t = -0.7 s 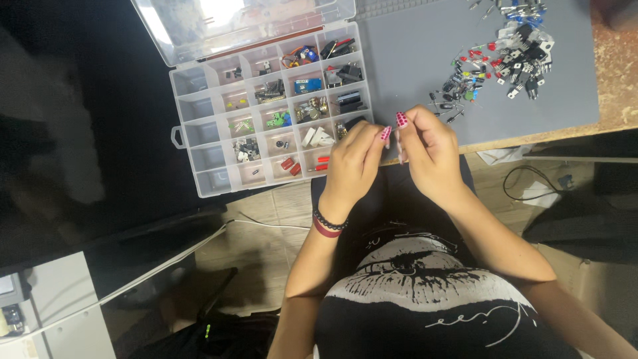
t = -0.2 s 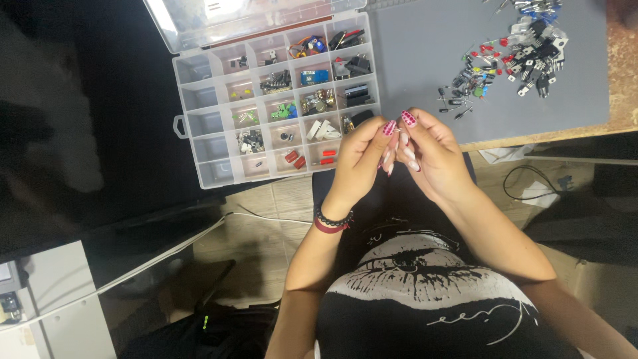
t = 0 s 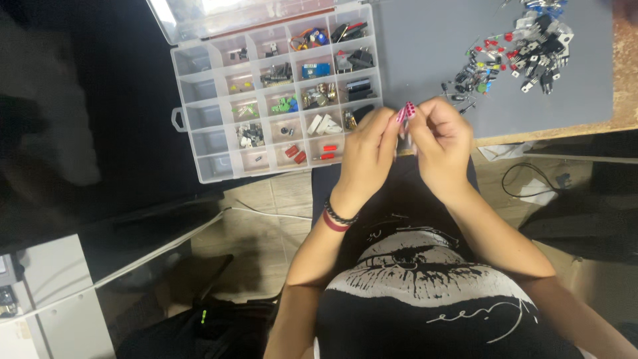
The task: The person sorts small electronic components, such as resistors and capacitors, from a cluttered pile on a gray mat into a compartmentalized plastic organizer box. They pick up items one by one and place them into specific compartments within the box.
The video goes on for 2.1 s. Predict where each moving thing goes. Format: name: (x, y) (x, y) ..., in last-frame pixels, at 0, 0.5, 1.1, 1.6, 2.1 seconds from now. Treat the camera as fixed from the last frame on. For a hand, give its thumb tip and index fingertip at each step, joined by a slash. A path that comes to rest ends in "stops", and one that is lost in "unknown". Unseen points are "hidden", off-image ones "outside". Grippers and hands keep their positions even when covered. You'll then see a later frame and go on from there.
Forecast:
small electronic component with wire leads: (406, 117) (411, 119) (393, 120) (389, 121) (355, 112)
left hand: (398, 119)/(400, 132) (399, 126)/(404, 141) (375, 124)/(383, 118) (376, 125)/(383, 122) (344, 122)/(348, 119)
right hand: (411, 107)/(409, 128) (418, 107)/(413, 126) (409, 108)/(400, 122) (384, 121)/(390, 135) (388, 121)/(389, 134)

